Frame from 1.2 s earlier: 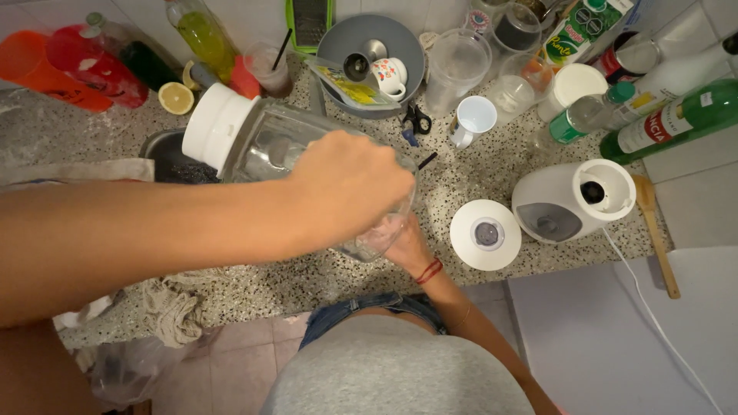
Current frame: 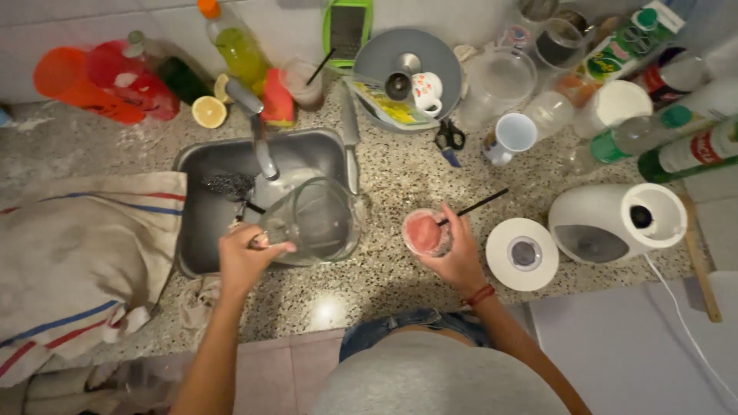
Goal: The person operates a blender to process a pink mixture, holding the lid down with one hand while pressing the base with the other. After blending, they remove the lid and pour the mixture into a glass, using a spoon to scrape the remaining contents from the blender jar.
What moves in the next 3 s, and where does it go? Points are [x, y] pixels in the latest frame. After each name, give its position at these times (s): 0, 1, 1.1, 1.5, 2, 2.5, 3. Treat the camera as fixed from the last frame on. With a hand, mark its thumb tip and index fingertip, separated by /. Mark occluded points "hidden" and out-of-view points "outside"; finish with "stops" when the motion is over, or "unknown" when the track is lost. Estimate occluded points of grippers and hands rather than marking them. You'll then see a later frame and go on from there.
clear glass blender jar: [302, 222] [279, 224] [279, 225] [278, 225] [276, 234] stops
glass of pink smoothie: [428, 233] [422, 237] [422, 236] [420, 234] [420, 237] [431, 235] [494, 227]
black drinking straw: [474, 206] [474, 206] [474, 206] [474, 206] [454, 225] [521, 246] [640, 316]
left hand: [291, 249]/[259, 254] [299, 250]/[275, 251] [297, 249]/[275, 251] [304, 248]/[279, 232] [451, 255]/[414, 218] [457, 275]/[437, 210] [478, 278]/[516, 180]
right hand: [416, 254]/[442, 203] [410, 256]/[438, 209] [409, 255]/[438, 209] [428, 253]/[452, 230] [436, 226]/[439, 225] [518, 233]/[511, 237] [563, 310]/[589, 252]

